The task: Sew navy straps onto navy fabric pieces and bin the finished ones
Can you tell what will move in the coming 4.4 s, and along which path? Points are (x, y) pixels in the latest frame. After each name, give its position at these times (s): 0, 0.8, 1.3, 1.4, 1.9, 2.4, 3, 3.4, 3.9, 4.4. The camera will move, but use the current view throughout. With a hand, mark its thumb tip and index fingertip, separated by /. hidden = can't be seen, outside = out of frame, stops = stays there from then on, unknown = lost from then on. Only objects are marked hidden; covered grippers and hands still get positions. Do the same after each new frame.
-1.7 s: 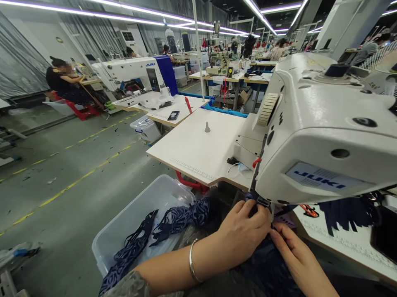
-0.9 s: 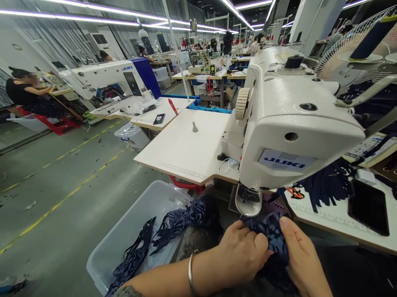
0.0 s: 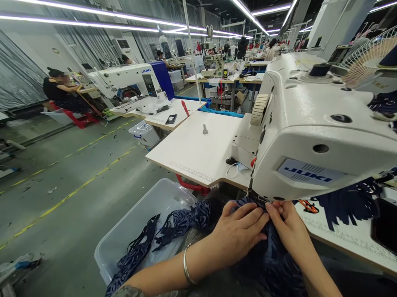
navy patterned fabric piece: (273, 252) (269, 249) (284, 249) (285, 247) (282, 248) (269, 253) (266, 252) (265, 252) (267, 250) (260, 248)
left hand: (265, 236)/(269, 217) (266, 227)/(268, 210) (280, 246)/(265, 207) (292, 276)/(266, 208) (267, 239)/(267, 210) (252, 226)/(265, 218) (247, 220)/(262, 215) (249, 219)/(261, 212) (249, 219)/(261, 212) (244, 220)/(258, 211)
right hand: (268, 204)/(272, 208) (273, 204)/(274, 202) (314, 233)/(321, 235) (323, 241)/(335, 248) (329, 229)/(328, 228) (272, 209)/(275, 204) (271, 209)/(266, 202) (271, 205)/(265, 202) stops

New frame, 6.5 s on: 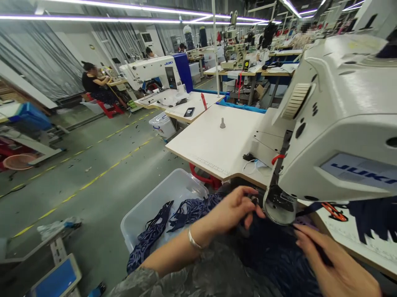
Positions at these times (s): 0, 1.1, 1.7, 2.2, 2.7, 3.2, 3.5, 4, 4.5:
navy patterned fabric piece: (270, 252) (278, 263) (285, 264) (274, 253) (281, 263) (284, 270) (288, 268) (287, 269) (279, 252)
left hand: (256, 202)/(256, 196) (281, 233)/(276, 233) (287, 238)/(282, 234) (258, 215)/(256, 216) (281, 239)/(278, 237) (287, 251)/(286, 241) (289, 253)/(288, 241) (290, 249)/(286, 244) (284, 216)/(275, 208)
right hand: (307, 242)/(303, 229) (290, 233)/(280, 217) (299, 234)/(297, 221) (287, 241)/(283, 240) (286, 237)/(276, 232) (289, 248)/(293, 240) (291, 251)/(296, 259) (293, 252)/(298, 259) (288, 214)/(286, 212)

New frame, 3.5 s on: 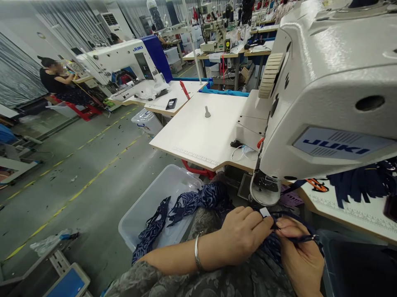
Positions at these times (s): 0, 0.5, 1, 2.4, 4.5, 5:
navy patterned fabric piece: (273, 246) (272, 246) (265, 232) (272, 232) (258, 217) (281, 236)
left hand: (273, 232)/(273, 221) (274, 228)/(271, 224) (268, 198)/(260, 192) (272, 205)/(274, 188) (232, 184)/(232, 179) (203, 212)/(200, 206)
right hand: (277, 229)/(281, 236) (278, 230)/(282, 236) (272, 195)/(271, 193) (274, 170)/(273, 167) unknown

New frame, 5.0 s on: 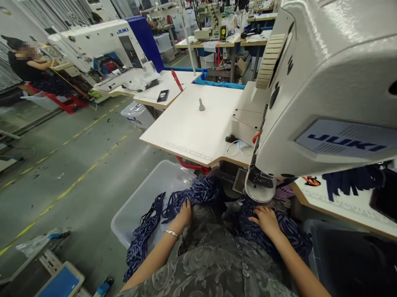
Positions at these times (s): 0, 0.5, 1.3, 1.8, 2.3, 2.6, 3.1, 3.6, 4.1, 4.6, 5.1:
navy patterned fabric piece: (273, 229) (260, 223) (251, 231) (270, 232) (267, 226) (268, 227) (267, 227) (264, 225) (262, 224) (268, 222) (260, 213)
left hand: (197, 208)/(195, 202) (251, 206)/(254, 227) (251, 216)/(241, 224) (267, 200)/(253, 201) (255, 205)/(263, 192) (254, 203)/(262, 189) (253, 202)/(261, 187) (253, 202)/(261, 188) (254, 203)/(257, 187) (257, 205)/(261, 188) (204, 169)/(208, 162)
right hand: (248, 209)/(253, 213) (268, 232)/(267, 239) (248, 220)/(240, 215) (277, 193)/(277, 200) (276, 187)/(270, 177) (273, 183)/(264, 175) (273, 182)/(265, 180) (273, 183)/(266, 181) (276, 186)/(274, 182) (293, 208)/(289, 203) (272, 186)/(270, 191)

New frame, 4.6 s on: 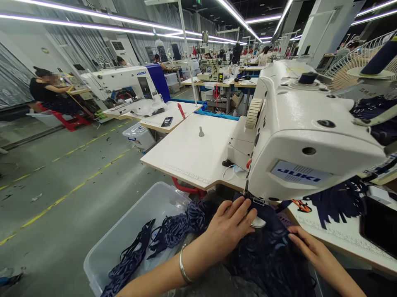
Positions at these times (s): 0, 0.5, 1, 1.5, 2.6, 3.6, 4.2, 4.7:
navy patterned fabric piece: (267, 252) (257, 238) (267, 254) (262, 248) (266, 241) (272, 252) (279, 256) (269, 253)
navy strap: hidden hidden hidden hidden hidden (322, 223) (319, 224) (295, 208)
left hand: (254, 230)/(257, 212) (204, 192)/(208, 185) (250, 229)/(262, 219) (244, 219)/(255, 209) (246, 221)/(255, 209) (247, 265)/(259, 222) (267, 229)/(263, 209) (258, 227)/(264, 221)
right hand: (290, 236)/(286, 231) (266, 210)/(265, 216) (270, 205)/(269, 205) (267, 201)/(270, 211) (306, 191)/(302, 196) (319, 196)/(318, 198) (309, 222)/(317, 232) (288, 205)/(282, 209)

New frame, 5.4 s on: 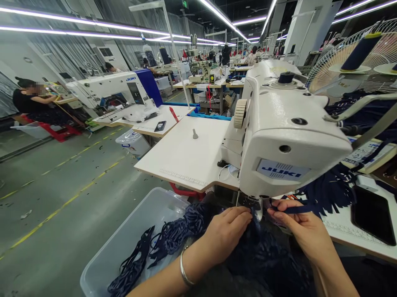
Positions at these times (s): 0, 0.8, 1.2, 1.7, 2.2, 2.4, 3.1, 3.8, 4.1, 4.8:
navy patterned fabric piece: (257, 252) (259, 253) (260, 255) (260, 253) (263, 250) (264, 252) (270, 248) (271, 249) (270, 247) (266, 246)
navy strap: (294, 210) (289, 213) (288, 210) (287, 208) (286, 205) (286, 205) (262, 204) (262, 204) (259, 203) (258, 202)
left hand: (247, 222)/(255, 217) (250, 235)/(259, 227) (250, 234)/(260, 225) (250, 231)/(260, 223) (252, 230)/(261, 222) (252, 229)/(262, 221) (260, 229)/(259, 210) (262, 228)/(258, 210) (264, 226)/(258, 208) (263, 229)/(255, 212)
right hand: (275, 212)/(279, 211) (260, 202)/(265, 205) (258, 202)/(263, 206) (258, 203)/(261, 207) (260, 202)/(260, 207) (260, 203)/(261, 208) (257, 194)/(255, 187) (254, 188)/(253, 184) (255, 191)/(252, 184) (254, 190)/(251, 181)

